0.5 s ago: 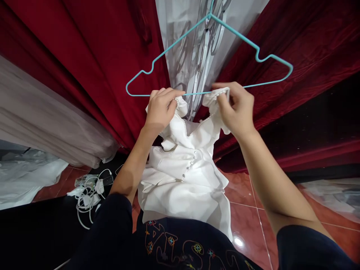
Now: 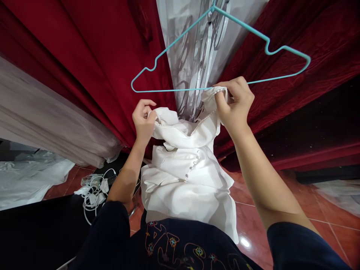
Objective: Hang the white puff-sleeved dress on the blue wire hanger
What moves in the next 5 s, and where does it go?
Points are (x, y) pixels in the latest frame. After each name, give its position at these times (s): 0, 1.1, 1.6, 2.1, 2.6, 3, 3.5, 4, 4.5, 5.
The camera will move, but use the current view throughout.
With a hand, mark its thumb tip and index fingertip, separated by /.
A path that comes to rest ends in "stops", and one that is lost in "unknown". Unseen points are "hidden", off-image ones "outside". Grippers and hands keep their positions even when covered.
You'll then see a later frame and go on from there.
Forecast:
blue wire hanger: (211, 54) (211, 52) (205, 55) (204, 53) (202, 54) (206, 54) (203, 54) (207, 54) (203, 53) (208, 52)
left hand: (153, 113)/(154, 108) (180, 95)/(197, 95) (177, 95)/(193, 96) (176, 95)/(191, 97) (160, 86)/(172, 75) (125, 67)/(133, 68) (160, 110)/(169, 107) (179, 93)/(181, 93) (173, 95)/(178, 96) (178, 92)/(178, 94)
right hand: (218, 90)/(212, 90) (230, 99)/(229, 83) (315, 45)/(336, 26) (225, 66)/(216, 60) (194, 100)/(188, 94) (203, 96)/(198, 96) (198, 97)/(191, 96) (212, 91)/(206, 85) (293, 49)/(288, 43) (230, 110)/(222, 112)

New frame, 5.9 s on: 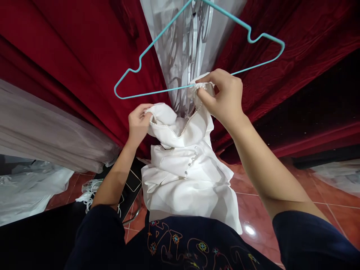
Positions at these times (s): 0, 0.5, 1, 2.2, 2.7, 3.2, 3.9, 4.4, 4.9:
left hand: (149, 111)/(152, 108) (124, 67)/(116, 83) (130, 62)/(125, 75) (170, 94)/(185, 93) (168, 94)/(182, 93) (167, 95)/(180, 95) (141, 83)/(147, 70) (115, 75)/(121, 81) (162, 96)/(173, 91)
right hand: (199, 86)/(198, 87) (199, 89)/(197, 89) (196, 90)/(194, 90) (282, 60)/(312, 47) unknown

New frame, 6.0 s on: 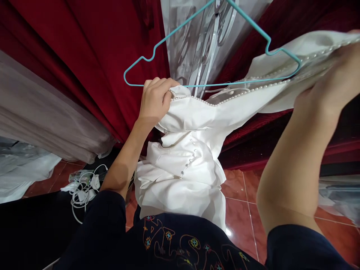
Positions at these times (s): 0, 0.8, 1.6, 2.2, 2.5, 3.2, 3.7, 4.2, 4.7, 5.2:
blue wire hanger: (214, 46) (221, 49) (219, 48) (220, 49) (215, 48) (211, 47) (210, 50) (214, 48) (222, 46) (221, 47)
left hand: (171, 90)/(178, 90) (170, 98)/(178, 92) (145, 49)/(137, 51) (184, 93)/(200, 90) (176, 89)/(191, 90) (169, 92)/(187, 91) (175, 93)/(189, 93) (168, 83)/(165, 41) (148, 70)/(156, 60) (139, 60)/(136, 76)

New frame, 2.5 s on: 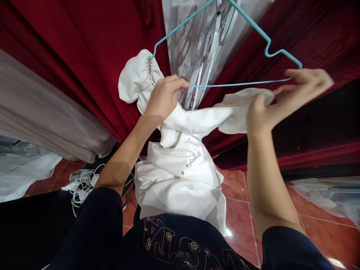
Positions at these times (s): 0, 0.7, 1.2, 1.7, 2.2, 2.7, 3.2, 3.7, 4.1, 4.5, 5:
blue wire hanger: (215, 46) (211, 46) (210, 49) (214, 47) (222, 45) (221, 45) (214, 46) (212, 45) (210, 45) (207, 44) (206, 46)
left hand: (175, 88)/(191, 90) (169, 92)/(187, 91) (175, 92)/(189, 92) (168, 82)/(164, 40) (148, 69)/(155, 59) (138, 59)/(135, 75) (141, 91)/(141, 95) (171, 83)/(180, 81) (173, 84)/(178, 86) (168, 84)/(175, 86) (165, 86)/(174, 87)

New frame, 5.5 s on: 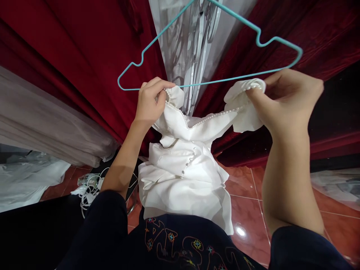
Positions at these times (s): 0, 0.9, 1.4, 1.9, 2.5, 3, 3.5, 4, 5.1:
blue wire hanger: (202, 45) (213, 46) (209, 47) (210, 48) (212, 45) (207, 46) (199, 47) (196, 48) (193, 46)
left hand: (164, 89)/(173, 89) (130, 103)/(124, 102) (134, 37)/(123, 42) unknown
right hand: (249, 94)/(255, 98) (211, 85)/(207, 89) (214, 86)/(210, 92) (214, 84)/(209, 89) (214, 83)/(210, 91) (217, 89)/(212, 88) (321, 49)/(347, 38) (305, 2)/outside (221, 71)/(226, 42)

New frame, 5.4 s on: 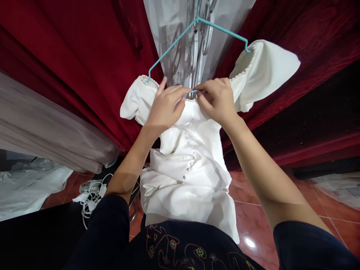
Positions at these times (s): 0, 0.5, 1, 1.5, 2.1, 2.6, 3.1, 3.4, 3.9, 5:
white puff-sleeved dress: (187, 156) (188, 157) (188, 157) (187, 159) (186, 159) (187, 160) (183, 160) (184, 159) (182, 158) (186, 164)
left hand: (182, 96)/(191, 93) (166, 95)/(171, 96) (156, 99)/(158, 97) (130, 95)/(125, 100) (169, 122)/(175, 114) (144, 132)/(140, 133) (130, 90)/(139, 97) (132, 86)/(134, 90) (133, 86)/(133, 91) (127, 121)/(126, 123)
right hand: (199, 95)/(193, 94) (192, 98)/(191, 97) (193, 96)/(192, 99) (195, 93)/(197, 99) (189, 95)/(191, 102) (189, 92)/(190, 98) (186, 95)/(183, 97) (228, 76)/(236, 56) (267, 72)/(269, 77) (208, 99)/(199, 94)

